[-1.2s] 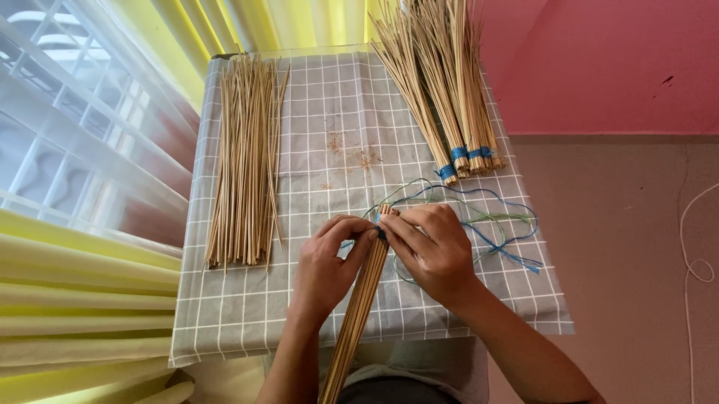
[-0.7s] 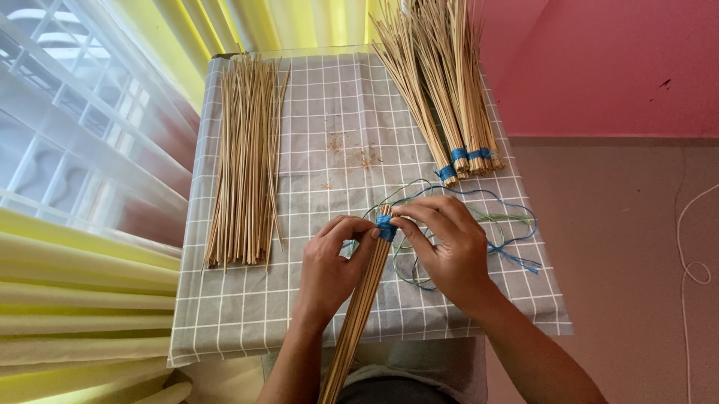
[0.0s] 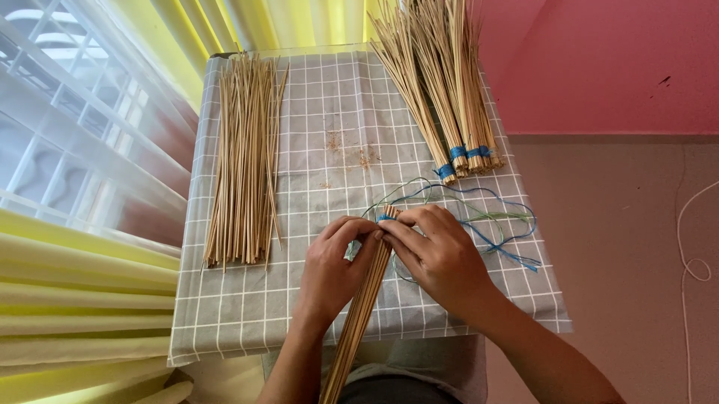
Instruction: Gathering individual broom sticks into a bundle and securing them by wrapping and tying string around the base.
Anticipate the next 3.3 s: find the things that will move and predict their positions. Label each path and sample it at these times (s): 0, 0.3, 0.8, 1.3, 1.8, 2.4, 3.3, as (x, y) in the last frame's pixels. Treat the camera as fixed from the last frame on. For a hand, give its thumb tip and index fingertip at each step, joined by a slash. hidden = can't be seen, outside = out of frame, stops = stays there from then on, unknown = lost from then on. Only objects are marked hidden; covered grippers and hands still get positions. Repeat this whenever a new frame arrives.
bundle of broom sticks wrapped with blue string: (359, 305) (360, 305) (362, 304) (365, 307) (365, 304) (365, 306) (337, 298)
left hand: (377, 230)/(378, 233) (373, 232)/(379, 233) (376, 232)/(379, 232) (378, 231)/(380, 233) (378, 230)/(381, 233) (379, 227)/(380, 235) (369, 209)/(374, 223)
right hand: (388, 229)/(386, 223) (392, 228)/(387, 223) (388, 228)/(387, 225) (392, 246)/(396, 239) (395, 236)/(404, 236) (409, 235)/(411, 239) (382, 233)/(384, 226)

